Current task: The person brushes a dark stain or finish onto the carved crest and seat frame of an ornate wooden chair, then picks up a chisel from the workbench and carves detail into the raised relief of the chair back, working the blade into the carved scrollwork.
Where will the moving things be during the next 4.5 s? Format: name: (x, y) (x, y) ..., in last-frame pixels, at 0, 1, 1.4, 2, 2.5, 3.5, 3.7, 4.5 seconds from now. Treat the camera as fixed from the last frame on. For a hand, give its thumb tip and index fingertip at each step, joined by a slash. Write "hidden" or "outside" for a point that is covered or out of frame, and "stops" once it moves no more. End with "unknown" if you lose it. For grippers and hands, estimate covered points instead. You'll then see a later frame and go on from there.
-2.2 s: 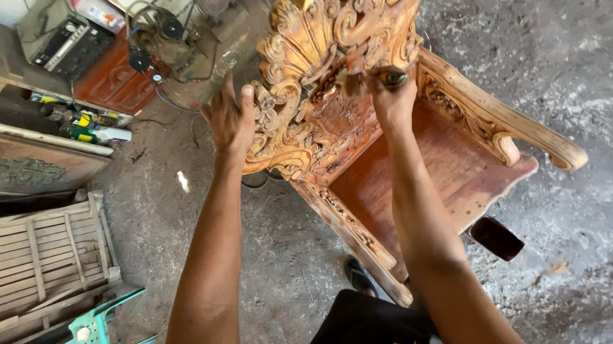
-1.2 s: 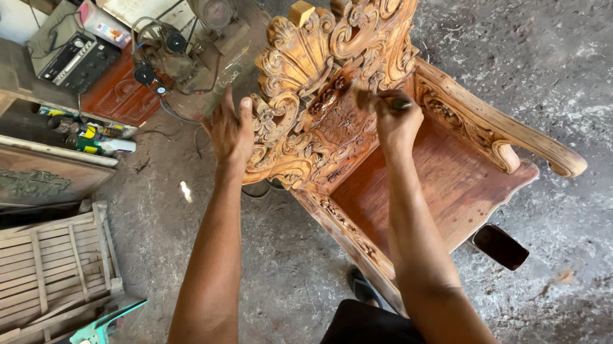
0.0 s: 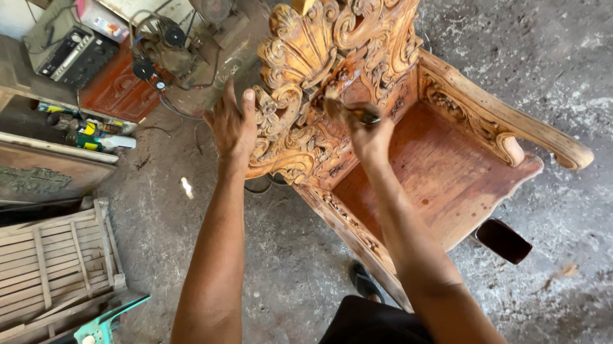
wooden-handled paintbrush: (351, 112) (351, 112) (349, 118) (485, 238) (527, 279) (542, 265) (553, 270) (392, 35)
left hand: (247, 93)/(228, 79) (245, 92)/(226, 78) (247, 90)/(226, 79) (257, 136)/(231, 107) (389, 230)/(376, 207) (371, 234)/(364, 217) (386, 228)/(377, 212) (257, 76)/(224, 57)
right hand: (345, 102)/(346, 99) (350, 108)/(350, 104) (350, 113)/(350, 112) (482, 237)/(490, 234) (526, 269)/(532, 268) (542, 260)/(543, 262) (549, 266)/(555, 269) (391, 37)/(392, 28)

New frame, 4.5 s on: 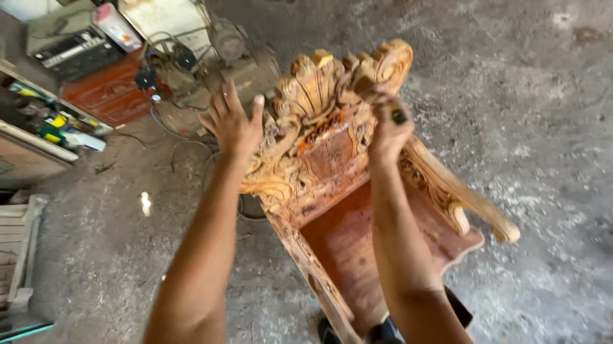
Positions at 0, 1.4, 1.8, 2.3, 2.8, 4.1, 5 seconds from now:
wooden-handled paintbrush: (380, 100) (350, 96) (360, 95) (338, 105) (340, 98) (382, 89) (375, 108)
left hand: (265, 104)/(240, 82) (262, 107)/(247, 99) (265, 107)/(248, 99) (263, 106)/(248, 98) (263, 107)/(248, 99) (259, 108)/(245, 100) (258, 108)/(243, 99)
right hand: (379, 102)/(381, 96) (350, 101)/(351, 95) (363, 91)/(362, 86) (341, 106)/(340, 105) (338, 106)/(338, 101) (381, 93)/(381, 88) (379, 106)/(374, 99)

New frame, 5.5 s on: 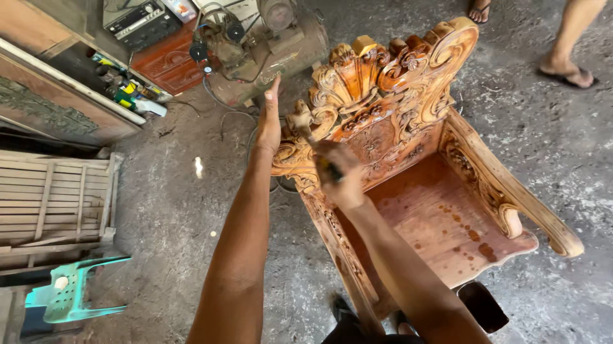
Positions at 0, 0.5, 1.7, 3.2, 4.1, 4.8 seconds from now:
wooden-handled paintbrush: (316, 151) (324, 149) outside (500, 322) (333, 183) (316, 186)
left hand: (268, 93)/(275, 73) (278, 93)/(278, 73) (377, 271)/(369, 246) (369, 263)/(368, 249) (372, 265)/(366, 246) (371, 262)/(366, 243)
right hand: (325, 156)/(321, 154) (321, 151)/(317, 145) (494, 342)/(500, 343) (516, 337)/(514, 335) (337, 183)/(337, 182) (312, 193)/(311, 190)

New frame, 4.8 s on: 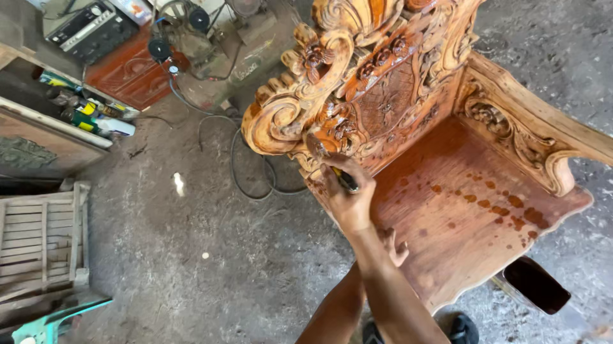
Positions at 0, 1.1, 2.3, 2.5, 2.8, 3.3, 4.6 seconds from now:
wooden-handled paintbrush: (329, 162) (312, 178) (330, 167) (328, 175) (336, 174) (340, 173) (330, 190)
left hand: (405, 252)/(393, 230) (400, 240)/(388, 219) (395, 237)/(386, 214) (395, 239)/(387, 215) (394, 241)/(387, 217) (396, 244)/(391, 219) (308, 69)/(288, 29)
right hand: (325, 172)/(324, 167) (332, 204)/(317, 192) (332, 169)/(330, 165) (334, 174)/(332, 169) (336, 174)/(335, 170) (342, 173)/(343, 169) (339, 173)/(339, 179)

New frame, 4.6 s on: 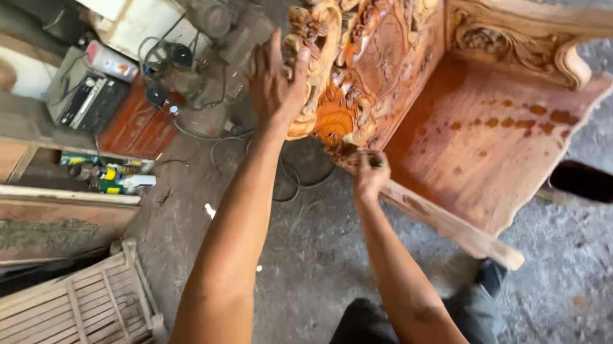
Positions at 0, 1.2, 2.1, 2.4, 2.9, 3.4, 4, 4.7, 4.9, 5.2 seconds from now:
wooden-handled paintbrush: (359, 156) (320, 142) (326, 139) (339, 132) (328, 135) (346, 104) (333, 129) (349, 122) (333, 139) (325, 144)
left hand: (306, 52)/(277, 23) (305, 46)/(277, 20) (298, 38)/(267, 12) (298, 40)/(268, 10) (305, 46)/(271, 14) (311, 47)/(274, 15) (309, 44)/(271, 11) (308, 41)/(272, 11) (307, 41)/(269, 9) (303, 46)/(268, 15)
right hand: (362, 139)/(364, 144) (325, 137)/(326, 138) (325, 150)/(321, 142) (335, 135)/(334, 129) (331, 124)/(331, 122) (347, 112)/(344, 109) (333, 120)/(333, 121) (341, 118)/(341, 116) (330, 131)/(334, 137) (329, 149)/(323, 144)

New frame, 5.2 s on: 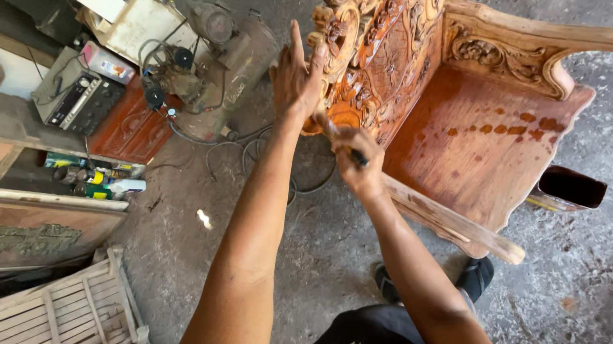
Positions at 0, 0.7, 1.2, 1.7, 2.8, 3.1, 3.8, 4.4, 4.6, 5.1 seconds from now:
wooden-handled paintbrush: (340, 140) (346, 112) (337, 143) (374, 145) (562, 179) (568, 182) outside (359, 80) (339, 102) (354, 102)
left hand: (324, 44)/(289, 15) (299, 44)/(282, 6) (296, 39)/(282, 3) (303, 42)/(282, 9) (436, 187)/(418, 172) (431, 186)/(417, 175) (424, 171)/(399, 156) (312, 97)/(279, 70) (320, 97)/(286, 75) (321, 100)/(281, 74)
right hand: (343, 145)/(339, 139) (344, 106)/(347, 106) (337, 146)/(341, 143) (368, 142)/(370, 137) (544, 171)/(550, 172) (555, 172)/(555, 171) outside (359, 93)/(359, 84) (345, 100)/(340, 95) (347, 90)/(348, 87)

